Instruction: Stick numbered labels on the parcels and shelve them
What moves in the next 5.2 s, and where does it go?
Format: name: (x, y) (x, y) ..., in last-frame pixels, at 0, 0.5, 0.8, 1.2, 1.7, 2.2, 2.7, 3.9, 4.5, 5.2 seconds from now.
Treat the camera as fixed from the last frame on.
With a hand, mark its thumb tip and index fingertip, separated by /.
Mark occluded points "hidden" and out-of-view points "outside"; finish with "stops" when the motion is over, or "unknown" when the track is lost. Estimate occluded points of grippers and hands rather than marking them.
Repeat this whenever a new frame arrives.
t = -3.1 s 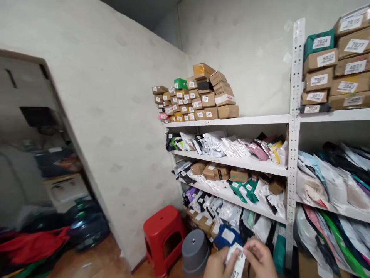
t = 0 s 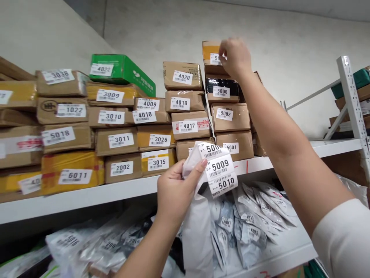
white label backing strip: (201, 197) (222, 237) (251, 264) (272, 235) (274, 198) (275, 188) (276, 178) (263, 173) (258, 170) (262, 160)
white label 5008: (212, 150) (235, 183) (256, 205) (269, 183) (271, 158) (276, 138) hidden hidden (274, 139) (274, 139)
white label 5009: (219, 166) (238, 202) (260, 226) (272, 204) (274, 172) (277, 159) (275, 144) (263, 137) (260, 118) (266, 118)
white label 5010: (224, 184) (241, 219) (263, 249) (272, 223) (272, 187) (280, 173) (278, 157) (261, 151) (267, 139) (262, 130)
white label 5011: hidden hidden hidden hidden hidden hidden hidden (266, 162) (272, 151) (267, 143)
left hand: (207, 160)/(202, 166) (235, 193)/(226, 185) (261, 209)/(254, 204) (272, 186)/(268, 187) (274, 162)/(263, 173) (277, 163)/(271, 167) (280, 146)/(273, 144) (271, 139)/(259, 131) (269, 136)/(262, 139) (272, 130)/(262, 130)
right hand: (221, 57)/(218, 54) (227, 196)/(230, 184) (254, 212)/(253, 197) (268, 187)/(267, 181) (273, 152)/(272, 151) (273, 143)/(271, 138) (273, 147)/(270, 140) (261, 141)/(261, 136) (265, 117)/(263, 116) (260, 133)/(261, 129)

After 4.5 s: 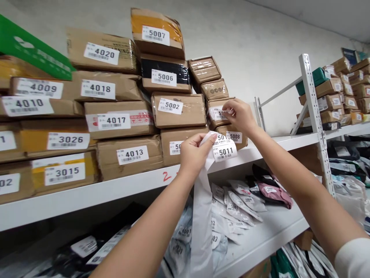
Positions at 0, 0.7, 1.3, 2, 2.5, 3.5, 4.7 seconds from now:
white label backing strip: (205, 176) (211, 164) (198, 165) (193, 166) (194, 158) (180, 143) (175, 145)
white label 5010: (223, 138) (216, 127) (214, 89) stops
white label 5011: (225, 152) (219, 143) (210, 124) (206, 122) (196, 123) (202, 70) (239, 65)
small brown cardboard parcel (5011): (204, 70) (204, 70) (204, 70) (204, 70) (204, 70) (204, 70) (230, 63)
left hand: (219, 135)/(215, 139) (218, 128)/(214, 127) (205, 123)/(193, 135) (201, 121)/(193, 131) (192, 116)/(194, 127) (185, 115)/(166, 136) (190, 116)/(188, 116)
right hand: (224, 113)/(221, 111) (210, 131)/(214, 126) (212, 85)/(215, 84) (206, 87)/(210, 90) (189, 117)/(199, 121) (200, 64)/(201, 60) (224, 72)/(243, 44)

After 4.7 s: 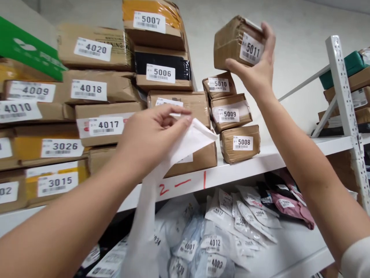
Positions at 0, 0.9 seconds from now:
right hand: (232, 62)/(258, 19) (179, 138)/(156, 78)

